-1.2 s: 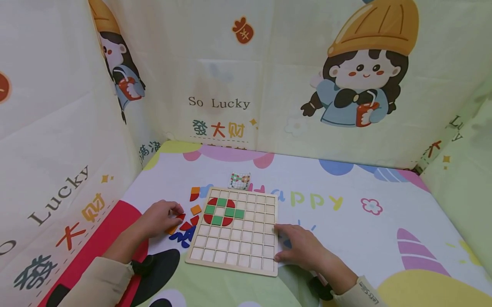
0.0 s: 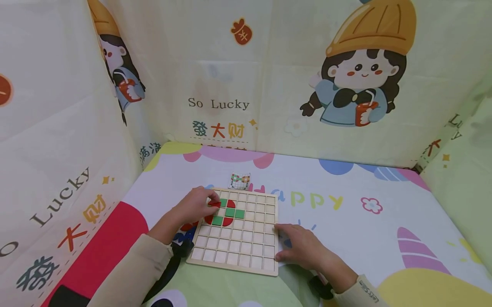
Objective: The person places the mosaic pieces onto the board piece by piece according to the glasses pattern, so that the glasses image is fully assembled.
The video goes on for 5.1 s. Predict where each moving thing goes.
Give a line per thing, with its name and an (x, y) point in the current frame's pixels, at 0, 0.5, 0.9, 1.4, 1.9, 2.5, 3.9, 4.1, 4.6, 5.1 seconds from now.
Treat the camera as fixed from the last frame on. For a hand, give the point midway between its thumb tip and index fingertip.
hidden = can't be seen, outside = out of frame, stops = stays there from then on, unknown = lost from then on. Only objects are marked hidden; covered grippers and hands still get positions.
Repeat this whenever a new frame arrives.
red quarter-circle tile: (214, 204) (232, 204) (242, 204) (250, 205) (253, 204) (253, 205) stops
left hand: (217, 209) (234, 208) (243, 208) (251, 209) (255, 207) (256, 208) (252, 209) (252, 209) (250, 208) (228, 199)

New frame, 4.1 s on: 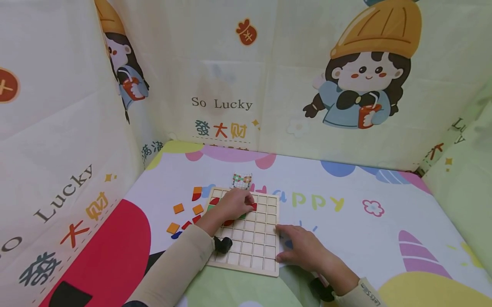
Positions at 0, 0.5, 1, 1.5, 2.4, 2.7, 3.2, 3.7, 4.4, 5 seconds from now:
orange square tile: (198, 209) (198, 209) hidden hidden (198, 209) (199, 208) (199, 207) (199, 207) (214, 207) (227, 210)
left hand: (254, 209) (252, 208) (230, 198) (206, 205) (195, 211) (195, 210) (195, 210) (195, 210) (212, 209) (225, 213)

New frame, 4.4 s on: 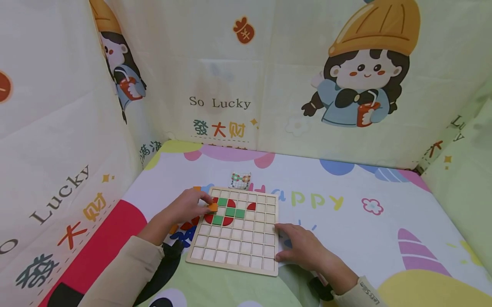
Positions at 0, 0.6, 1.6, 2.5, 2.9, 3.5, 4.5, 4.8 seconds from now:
orange square tile: (213, 207) (226, 210) (242, 214) (249, 215) stops
left hand: (210, 209) (224, 213) (241, 217) (248, 217) (249, 217) (250, 216) (242, 209) (227, 204)

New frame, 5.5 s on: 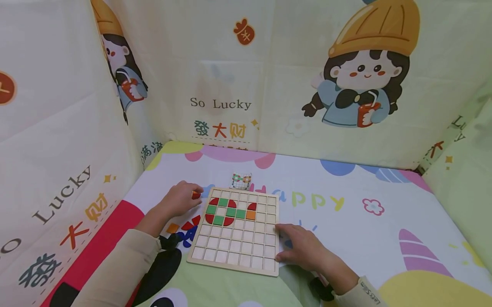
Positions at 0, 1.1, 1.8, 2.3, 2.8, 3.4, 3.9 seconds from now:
red quarter-circle tile: (196, 195) (196, 201) (196, 200) (197, 201) (197, 199) (208, 202) (217, 203)
left hand: (200, 199) (195, 205) (195, 203) (198, 203) (200, 203) (210, 206) (221, 209)

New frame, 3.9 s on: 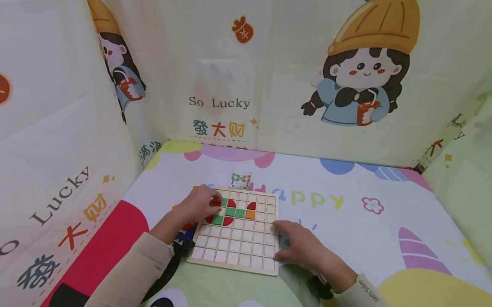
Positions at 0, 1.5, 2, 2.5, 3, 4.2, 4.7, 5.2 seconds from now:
red quarter-circle tile: (216, 203) (245, 221) (248, 223) stops
left hand: (220, 209) (251, 227) (250, 227) (248, 225) (249, 225) (248, 214) (242, 211) (227, 204)

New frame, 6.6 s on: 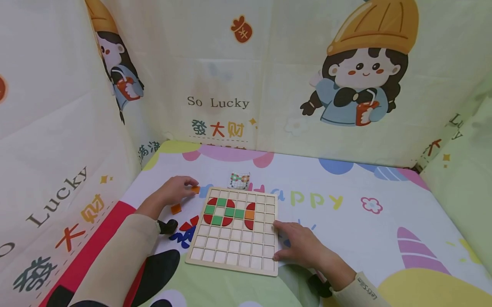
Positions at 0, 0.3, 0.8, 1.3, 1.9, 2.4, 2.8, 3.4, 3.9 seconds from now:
orange square tile: (195, 190) (195, 192) (196, 196) (196, 196) (210, 195) (229, 199) (242, 203) (256, 205) (260, 207)
left hand: (195, 191) (194, 193) (193, 197) (195, 197) (210, 197) (229, 202) (242, 205) (257, 207) (261, 209)

